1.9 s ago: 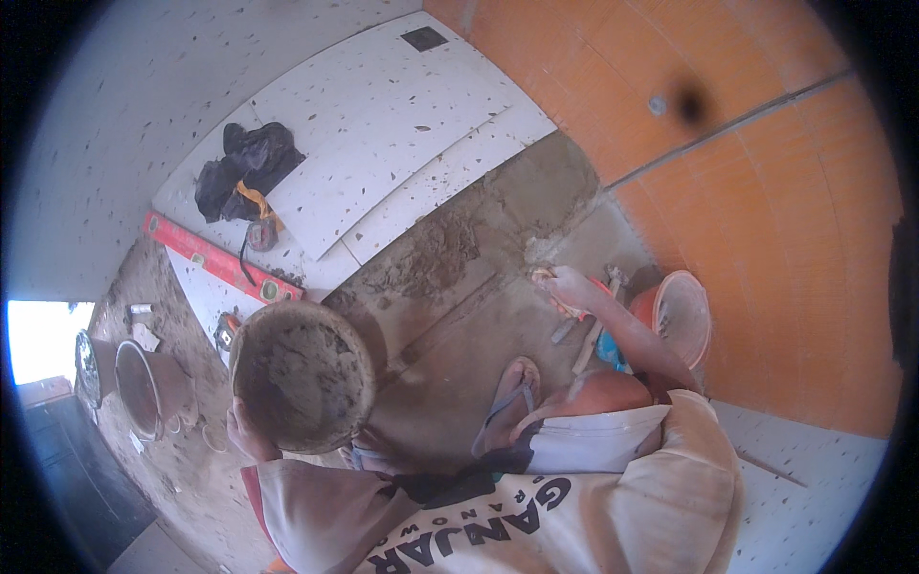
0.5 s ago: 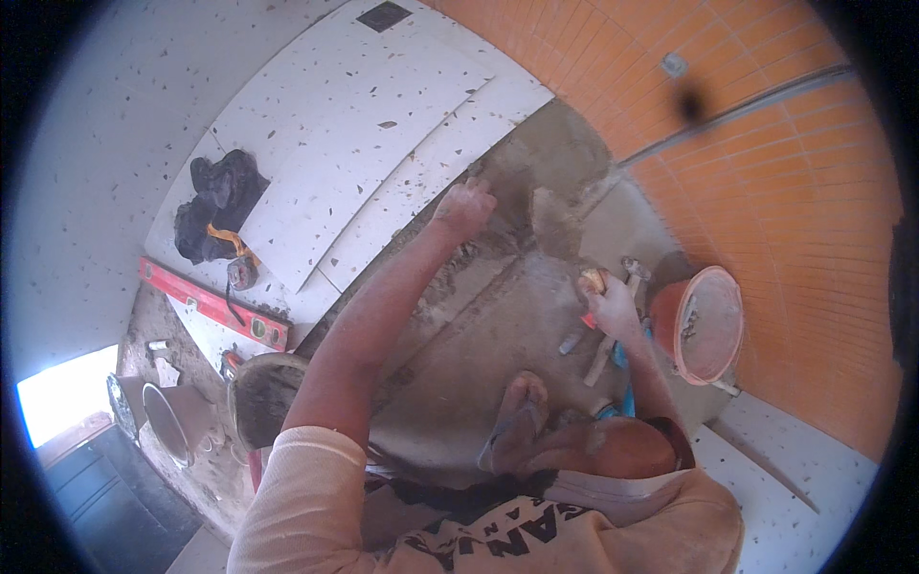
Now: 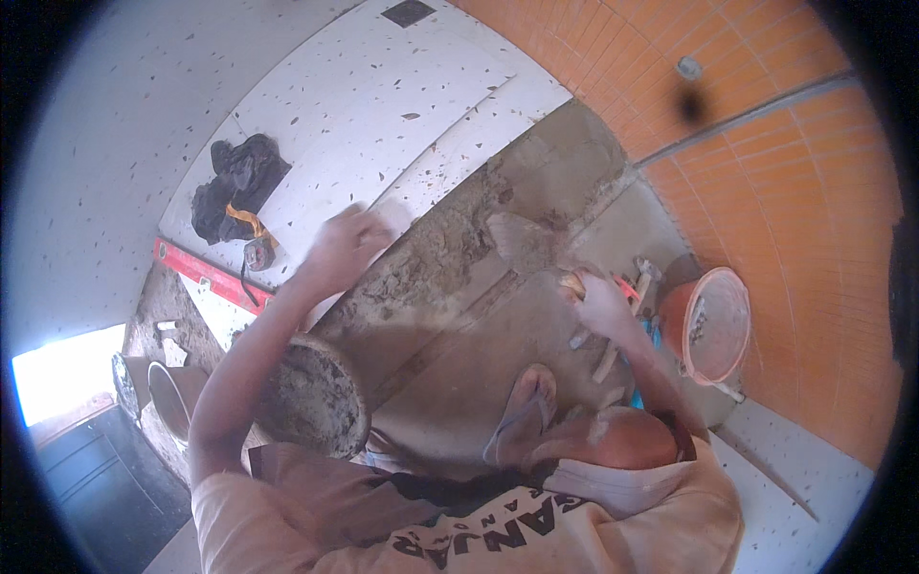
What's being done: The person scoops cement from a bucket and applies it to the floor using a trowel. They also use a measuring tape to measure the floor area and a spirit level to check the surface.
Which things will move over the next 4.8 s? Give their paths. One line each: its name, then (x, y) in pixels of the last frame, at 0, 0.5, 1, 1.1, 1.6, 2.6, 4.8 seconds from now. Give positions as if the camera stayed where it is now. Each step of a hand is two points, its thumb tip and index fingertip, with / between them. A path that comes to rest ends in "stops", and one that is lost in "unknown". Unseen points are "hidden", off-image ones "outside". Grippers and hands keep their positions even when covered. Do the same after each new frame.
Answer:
wooden-handled trowel: (534, 253) (554, 222) (336, 337) (312, 354) (364, 383) (385, 360) (541, 243)
cement-coated mortar bucket: (307, 397) (307, 397) (307, 397) (307, 395) (317, 393) (328, 392) (311, 394)
left hand: (383, 238)/(382, 232) (214, 436)/(215, 434) (256, 419)/(269, 417) (261, 411)/(276, 417) (269, 404)/(287, 410) (276, 403)/(289, 408) (217, 361)/(230, 372)
right hand: (566, 290)/(581, 282) (578, 260)/(588, 251) (404, 346)/(383, 314) (376, 356)/(354, 329) (402, 408)/(400, 380) (420, 369)/(423, 344) (566, 275)/(580, 265)

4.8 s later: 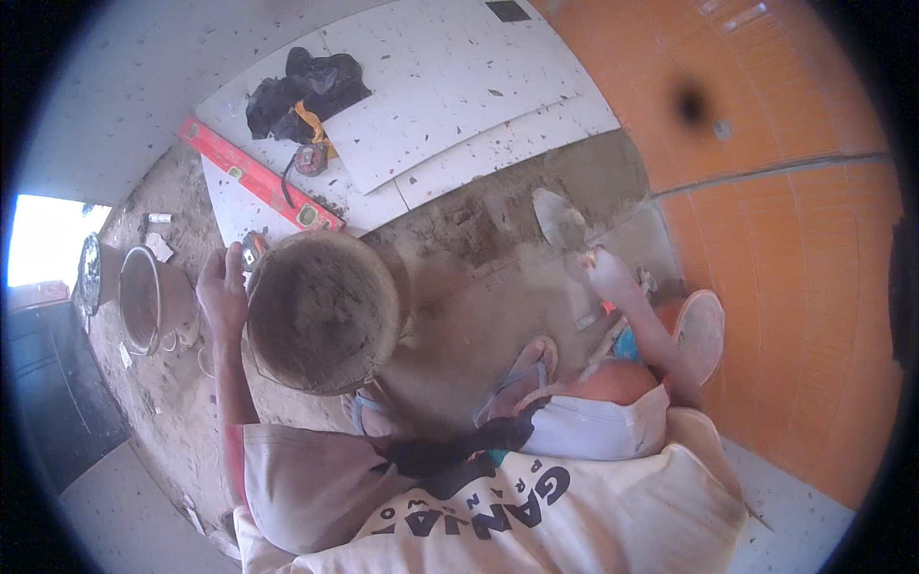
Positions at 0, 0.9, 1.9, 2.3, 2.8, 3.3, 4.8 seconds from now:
wooden-handled trowel: (567, 231) (554, 226) (565, 221) (549, 236) (494, 265) (492, 265) (489, 250)
left hand: (233, 247)/(238, 267) (233, 259)/(241, 275) (229, 265)/(239, 282) (229, 267)/(238, 284) (229, 261)/(238, 281) (228, 263)/(238, 278) (284, 109)/(285, 121)
right hand: (584, 262)/(594, 258) (568, 259)/(583, 255) (578, 253)/(590, 254) (559, 254)/(556, 273) (511, 288)/(517, 306) (524, 299)/(536, 297) (503, 290)/(506, 301)

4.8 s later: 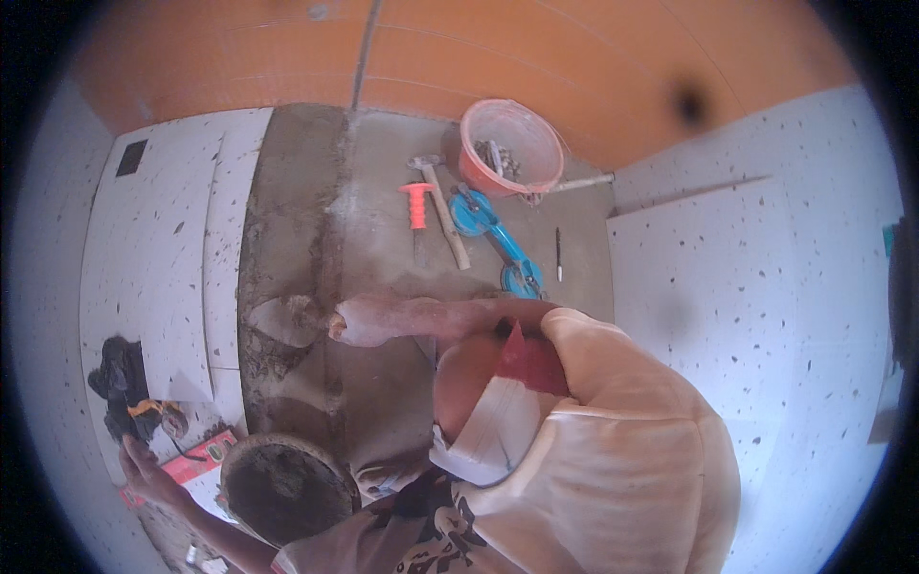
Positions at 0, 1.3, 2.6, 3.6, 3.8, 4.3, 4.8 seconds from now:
wooden-handled trowel: (299, 321) (322, 293) (301, 323) (310, 333) (314, 333) (302, 322) (293, 300)
left hand: (126, 437)/(136, 436) (442, 396)/(435, 369) (458, 429)/(432, 395) (445, 429)/(415, 394) (442, 431)/(411, 394) (436, 427)/(413, 405) (435, 432)/(417, 403)
right hand: (339, 330)/(355, 327) (368, 325)/(378, 314) (326, 327)/(341, 329) (345, 337)/(359, 325) (357, 330)/(365, 311) (341, 306)/(339, 287) (331, 292)/(330, 271)

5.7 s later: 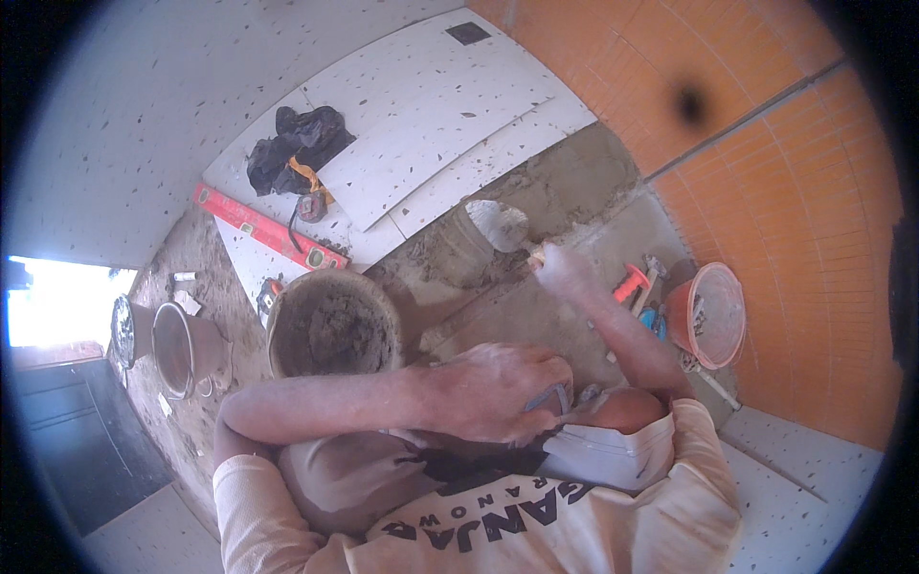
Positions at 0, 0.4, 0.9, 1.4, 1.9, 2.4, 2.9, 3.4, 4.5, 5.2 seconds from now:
wooden-handled trowel: (508, 234) (520, 228) (555, 203) (482, 252) (491, 246) (466, 263) (453, 277) (509, 285) (470, 278) (493, 246)
left hand: (546, 416)/(557, 385) (549, 419)/(558, 371) (552, 414)/(563, 365) (543, 413)/(552, 378) (530, 421)/(540, 388) (528, 427)/(557, 376) (535, 423)/(547, 389) (529, 418)/(537, 379) (547, 420)/(558, 380) (536, 417)/(552, 364)
right hand: (536, 261)/(550, 254) (552, 253)/(566, 251) (567, 234)/(577, 235) (495, 279)/(503, 291) (504, 275)/(515, 286) (477, 286)/(486, 301) (469, 297)/(483, 303) (516, 306)/(514, 320) (500, 306)/(515, 295) (522, 273)/(537, 263)

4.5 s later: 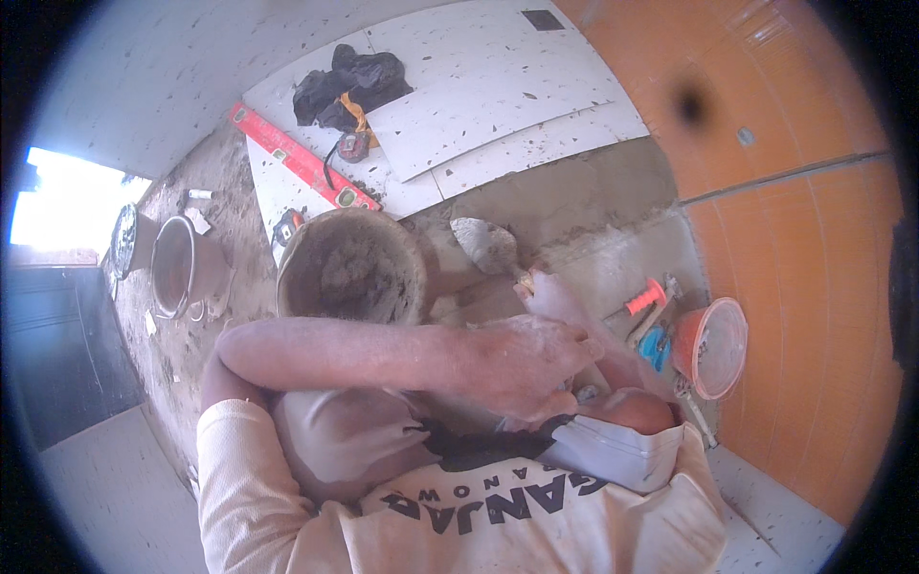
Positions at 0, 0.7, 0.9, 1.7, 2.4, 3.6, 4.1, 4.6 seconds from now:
wooden-handled trowel: (495, 254) (525, 228) (526, 229) (594, 203) (606, 195) (628, 187) (631, 181) (598, 187)
left hand: (567, 404)/(584, 366) (557, 399)/(580, 350) (558, 397)/(582, 347) (560, 395)/(590, 339) (559, 385)/(582, 331) (553, 374)/(573, 317) (543, 377)/(566, 321) (546, 379)/(569, 322)
right hand: (519, 288)/(535, 281) (547, 261)/(562, 255) (552, 260)/(567, 257) (608, 231)/(618, 235) (622, 226)/(630, 230) (638, 212)/(647, 219) (625, 195)/(623, 212) (593, 204)/(591, 220)

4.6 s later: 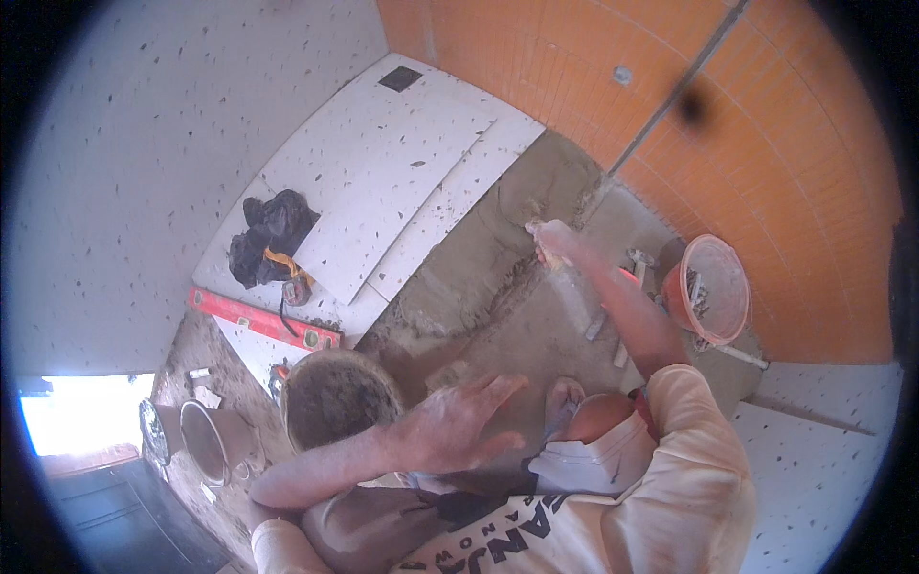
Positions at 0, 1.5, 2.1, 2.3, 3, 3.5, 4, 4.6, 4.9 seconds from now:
wooden-handled trowel: (524, 208) (495, 263) (452, 314) (443, 320) (463, 309) (463, 298) (446, 313) (480, 270) (515, 232)
right hand: (528, 227)/(534, 242) (509, 278)/(520, 294) (470, 339)/(489, 344) (471, 343)/(492, 342) (497, 333)/(510, 320) (505, 322)/(512, 300) (480, 329)/(491, 315) (514, 285)/(524, 273) (543, 251)/(554, 240)

